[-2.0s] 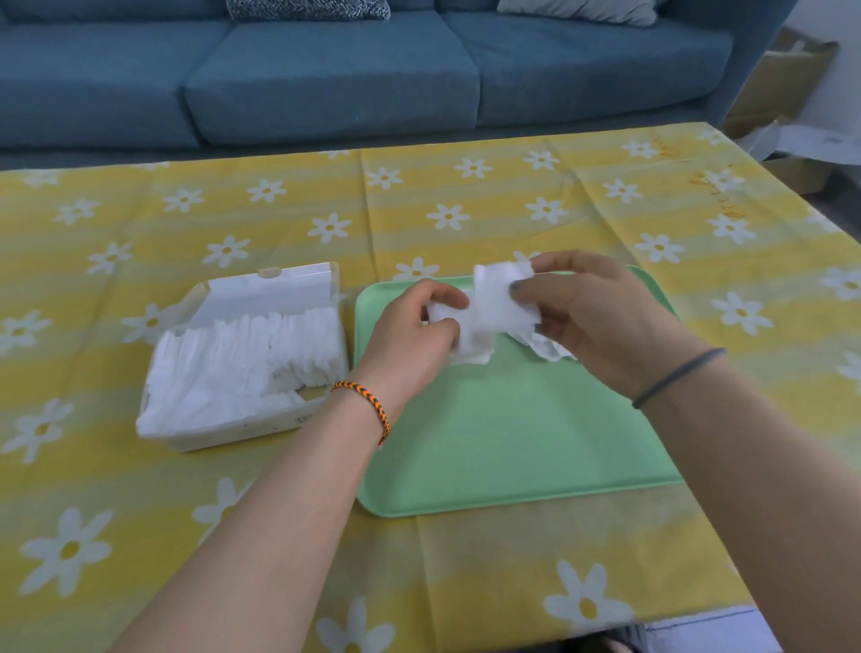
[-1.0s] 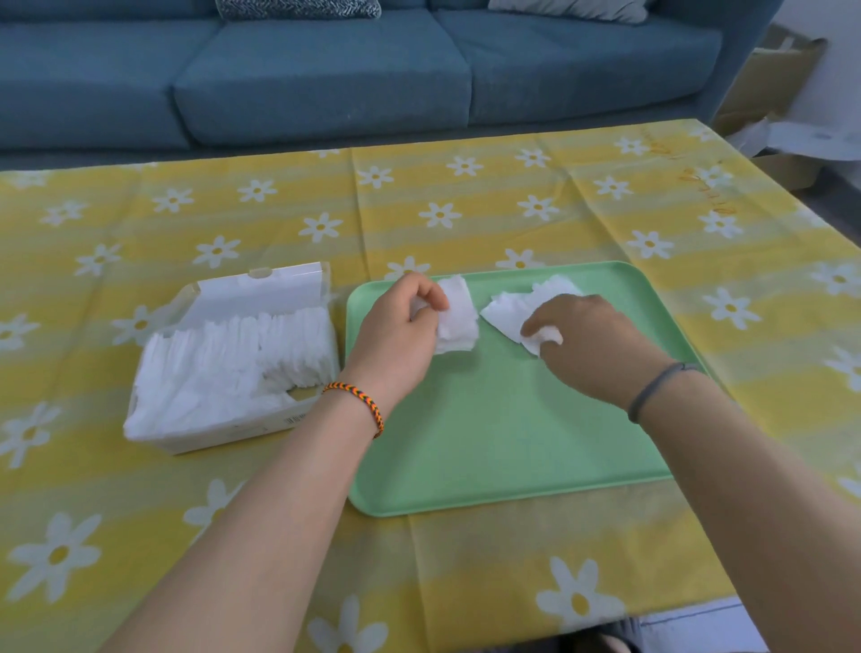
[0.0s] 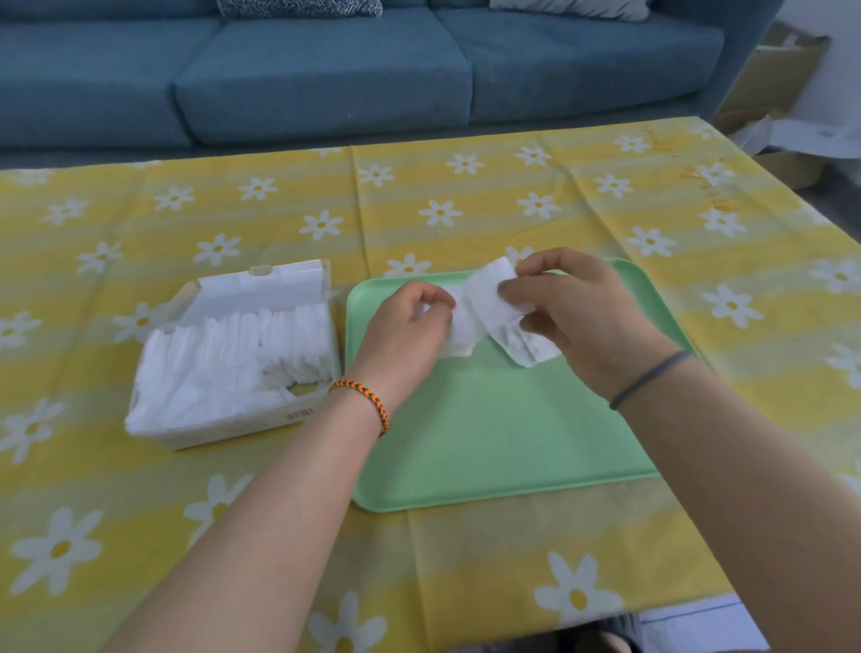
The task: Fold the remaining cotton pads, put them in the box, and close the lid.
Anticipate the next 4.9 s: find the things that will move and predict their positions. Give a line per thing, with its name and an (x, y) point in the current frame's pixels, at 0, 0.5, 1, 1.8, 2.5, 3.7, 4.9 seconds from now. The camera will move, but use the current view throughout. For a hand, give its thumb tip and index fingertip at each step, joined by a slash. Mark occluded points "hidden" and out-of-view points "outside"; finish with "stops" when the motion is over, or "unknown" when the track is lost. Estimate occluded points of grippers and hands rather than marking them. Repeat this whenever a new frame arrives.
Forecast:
stack of white cotton pads: (457, 327) (469, 326) (459, 315) (481, 325) (473, 345) (466, 323) (473, 344)
white cotton pad: (492, 295) (475, 311) hidden hidden hidden hidden hidden
white cotton pad: hidden hidden (548, 330) (548, 317) (525, 297) (500, 319) (504, 329)
left hand: (437, 307)/(454, 301) (459, 292)/(458, 304) (432, 313)/(434, 288) (462, 337)/(479, 310) (457, 280)/(484, 323) (469, 297)/(461, 314) (473, 305)/(456, 325)
right hand: (504, 292)/(518, 277) (486, 313)/(503, 296) (561, 344)/(526, 343) (571, 316)/(566, 298) (549, 292)/(525, 271) (519, 338)/(501, 324) (518, 324)/(509, 311)

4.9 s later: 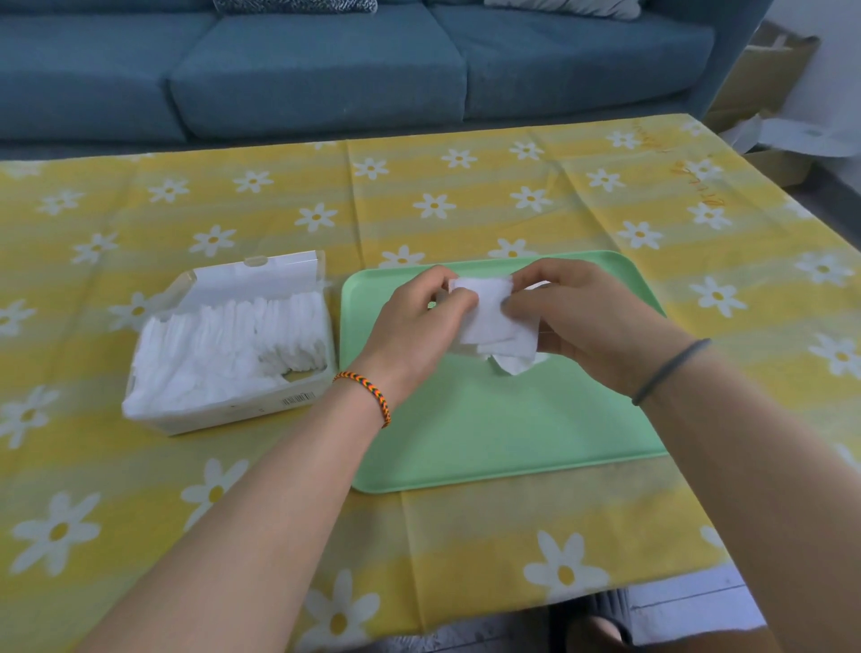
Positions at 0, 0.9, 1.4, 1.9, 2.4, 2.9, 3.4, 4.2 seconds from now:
stack of white cotton pads: (464, 330) (477, 327) (467, 311) (461, 315) (471, 331) (478, 320) (473, 313) (473, 313)
white cotton pad: (517, 361) (517, 361) (517, 346) (531, 314) (504, 307) (495, 304) hidden hidden
left hand: (464, 293)/(448, 311) (452, 290)/(454, 306) (438, 304)/(445, 284) (439, 314)/(454, 304) (462, 303)/(481, 297) (465, 305)/(470, 296) (446, 305)/(445, 283) (462, 318)/(466, 296)
right hand: (508, 310)/(500, 299) (505, 301)/(501, 277) (518, 355)/(496, 342) (538, 325)/(535, 291) (500, 316)/(518, 281) (502, 315)/(515, 284) (558, 321)/(538, 307) (549, 288)/(563, 279)

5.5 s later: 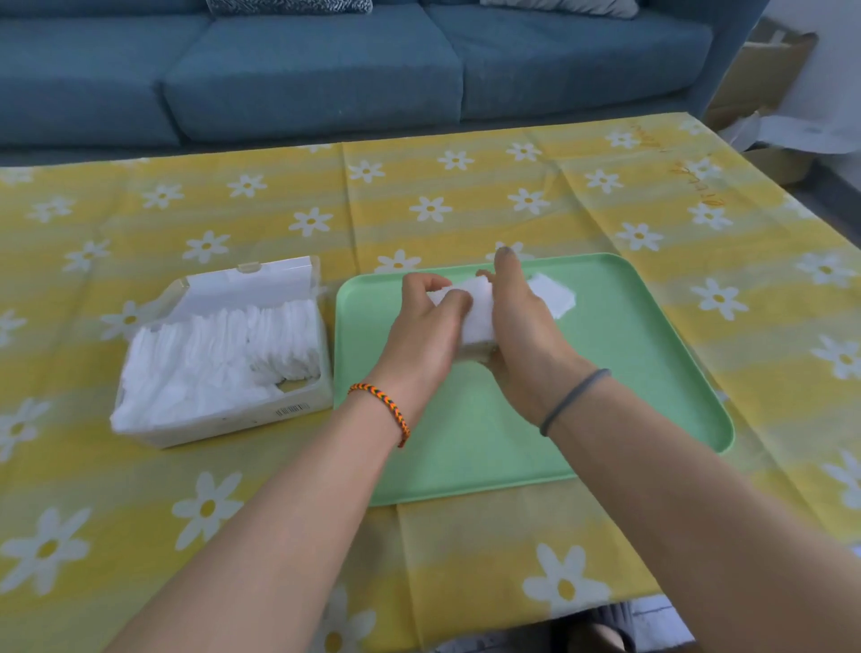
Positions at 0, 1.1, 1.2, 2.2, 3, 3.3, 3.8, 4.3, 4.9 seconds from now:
stack of white cotton pads: (472, 314) (451, 323) (457, 324) (463, 321) (466, 323) (466, 318) (439, 311) (332, 312) (267, 365)
white cotton pad: (549, 295) (514, 291) (514, 269) hidden hidden hidden hidden hidden hidden
white cotton pad: hidden hidden (530, 312) (537, 301) (474, 310) (469, 311) hidden hidden hidden
left hand: (472, 289)/(460, 284) (445, 318)/(436, 298) (453, 322)/(445, 296) (433, 317)/(451, 312) (457, 288)/(465, 310) (461, 310)/(453, 293) (441, 300)/(438, 276) (311, 284)/(316, 263) (266, 375)/(224, 309)
right hand: (486, 253)/(454, 295) (517, 286)/(528, 262) (515, 263)/(529, 246) (541, 345)/(513, 313) (490, 322)/(500, 294) (483, 306)/(489, 287) (449, 251)/(443, 291) (340, 278)/(342, 284) (267, 341)/(296, 309)

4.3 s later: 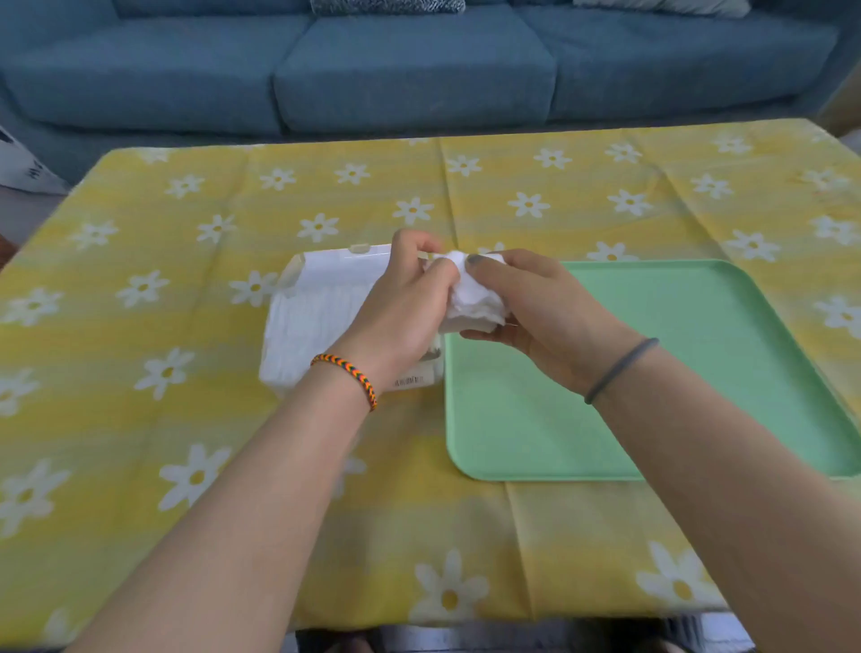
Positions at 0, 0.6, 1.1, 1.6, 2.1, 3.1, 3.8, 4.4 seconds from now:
stack of white cotton pads: (470, 292) (402, 336) (389, 349) (391, 342) (382, 347) (373, 341) stops
left hand: (445, 265)/(447, 246) (385, 348)/(347, 284) (389, 361)/(356, 350) (412, 354)/(377, 361) (399, 347)/(373, 361) (376, 347)/(364, 344) (373, 345)/(341, 314) (282, 249)/(299, 289)
right hand: (471, 262)/(464, 268) (394, 316)/(421, 289) (381, 312)/(400, 303) (387, 282)/(400, 315) (379, 295)/(386, 325) (397, 341)/(380, 330) (377, 355)/(368, 350) (455, 264)/(437, 273)

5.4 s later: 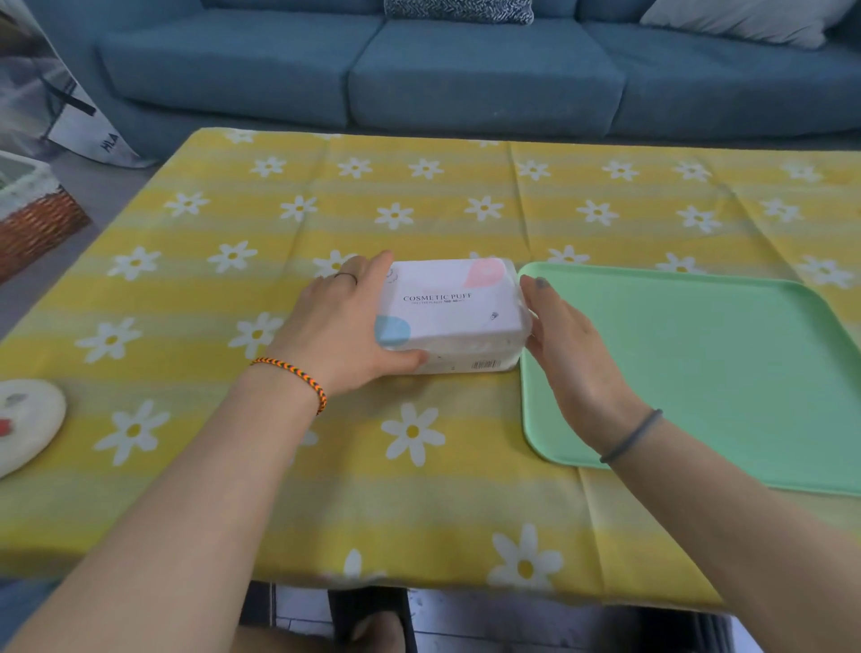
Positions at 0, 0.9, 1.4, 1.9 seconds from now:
white cardboard cotton pad box: (448, 315) (447, 312) (449, 312) (457, 281)
left hand: (434, 357)/(391, 254) (444, 344)/(417, 273) (442, 346)/(430, 280) (454, 313)/(448, 243)
right hand: (529, 281)/(498, 306) (506, 320)/(510, 287) (510, 311)/(507, 288) (520, 278)/(505, 281)

